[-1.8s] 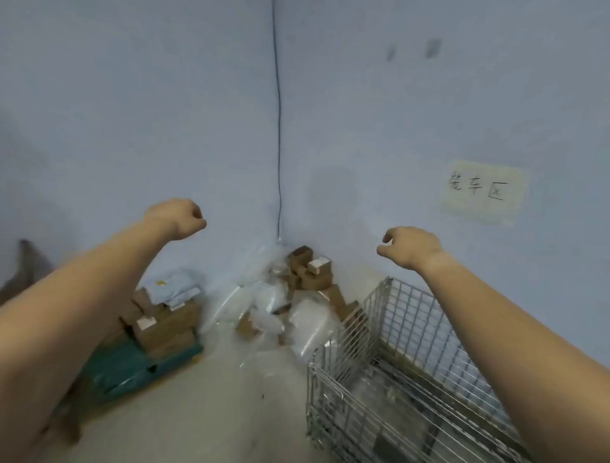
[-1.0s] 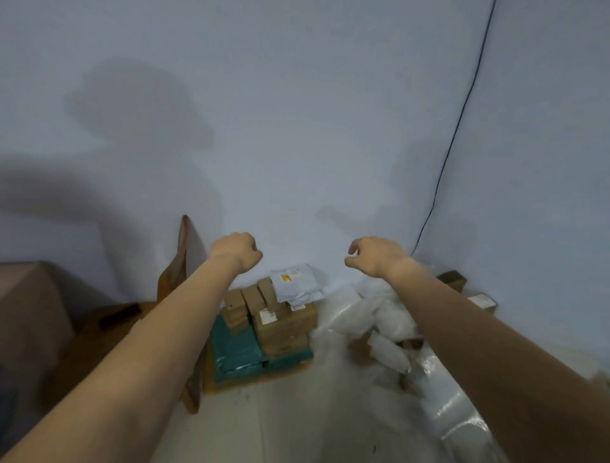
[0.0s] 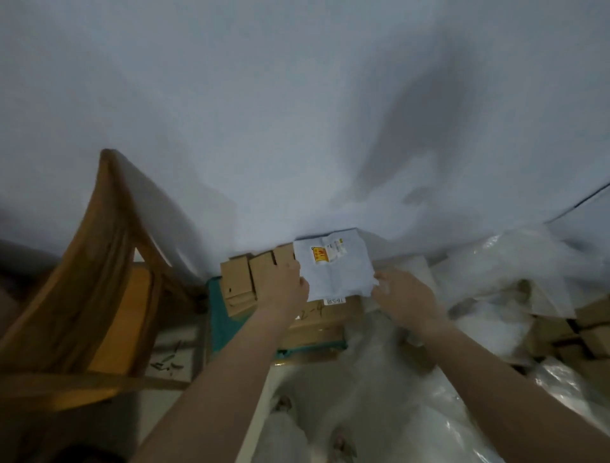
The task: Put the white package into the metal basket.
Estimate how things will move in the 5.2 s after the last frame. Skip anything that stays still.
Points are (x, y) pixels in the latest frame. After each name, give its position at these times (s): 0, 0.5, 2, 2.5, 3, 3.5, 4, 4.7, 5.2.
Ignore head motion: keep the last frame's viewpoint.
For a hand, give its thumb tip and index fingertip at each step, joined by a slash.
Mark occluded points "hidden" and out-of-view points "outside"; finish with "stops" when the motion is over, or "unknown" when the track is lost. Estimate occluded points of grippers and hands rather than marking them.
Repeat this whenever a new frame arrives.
white package with shipping label: (334, 264) (332, 263) outside hidden hidden hidden hidden outside outside
left hand: (301, 272)/(298, 272) (316, 270)/(298, 271) outside/(552, 14) unknown
right hand: (373, 285)/(375, 274) (350, 265)/(369, 263) outside unknown

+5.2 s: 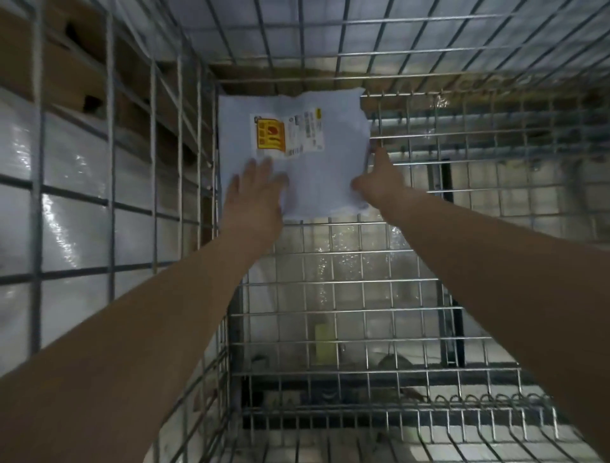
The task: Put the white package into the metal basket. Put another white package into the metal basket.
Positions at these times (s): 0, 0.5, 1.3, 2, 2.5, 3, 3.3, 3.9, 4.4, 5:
white package with shipping label: (295, 153) (278, 162) stops
left hand: (272, 200)/(279, 159) (377, 32)/(393, 69) unknown
right hand: (352, 185)/(363, 156) outside unknown

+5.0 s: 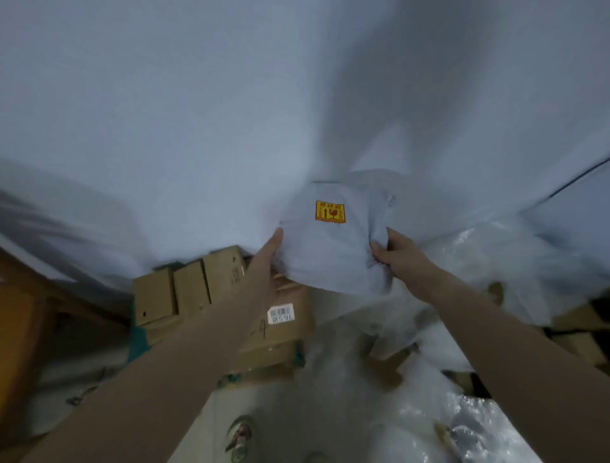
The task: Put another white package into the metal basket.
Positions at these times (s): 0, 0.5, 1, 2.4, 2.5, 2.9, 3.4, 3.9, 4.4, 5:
white package with yellow fragile sticker: (335, 237) hidden hidden hidden hidden hidden hidden outside outside hidden

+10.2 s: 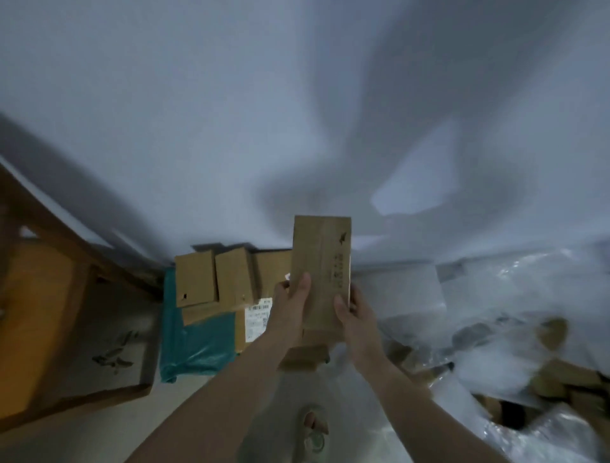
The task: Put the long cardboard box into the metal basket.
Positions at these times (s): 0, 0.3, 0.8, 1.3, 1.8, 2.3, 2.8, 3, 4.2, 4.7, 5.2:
long cardboard box: (321, 274) (443, 194) hidden hidden hidden hidden hidden hidden outside outside outside
left hand: (309, 272)/(300, 282) (447, 205)/(382, 214) unknown
right hand: (334, 295)/(336, 283) (508, 233)/(499, 218) unknown

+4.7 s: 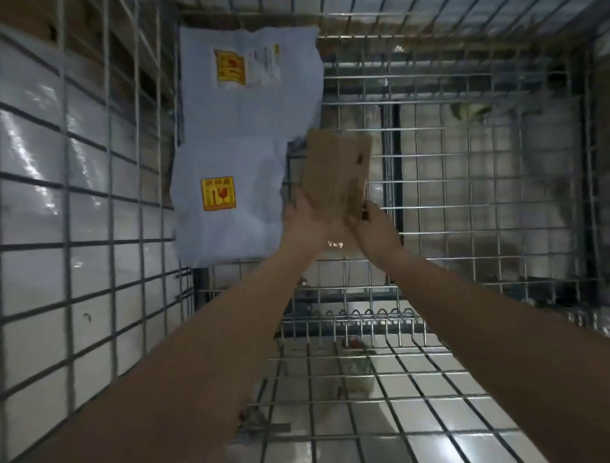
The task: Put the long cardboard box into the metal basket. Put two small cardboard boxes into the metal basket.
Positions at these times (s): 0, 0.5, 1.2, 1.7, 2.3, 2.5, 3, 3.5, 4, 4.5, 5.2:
long cardboard box: (335, 186) (312, 203) (311, 179) hidden hidden hidden hidden hidden hidden hidden hidden
left hand: (327, 211)/(296, 183) (305, 244)/(283, 231) unknown
right hand: (345, 211)/(346, 208) (334, 231)/(333, 225) outside unknown

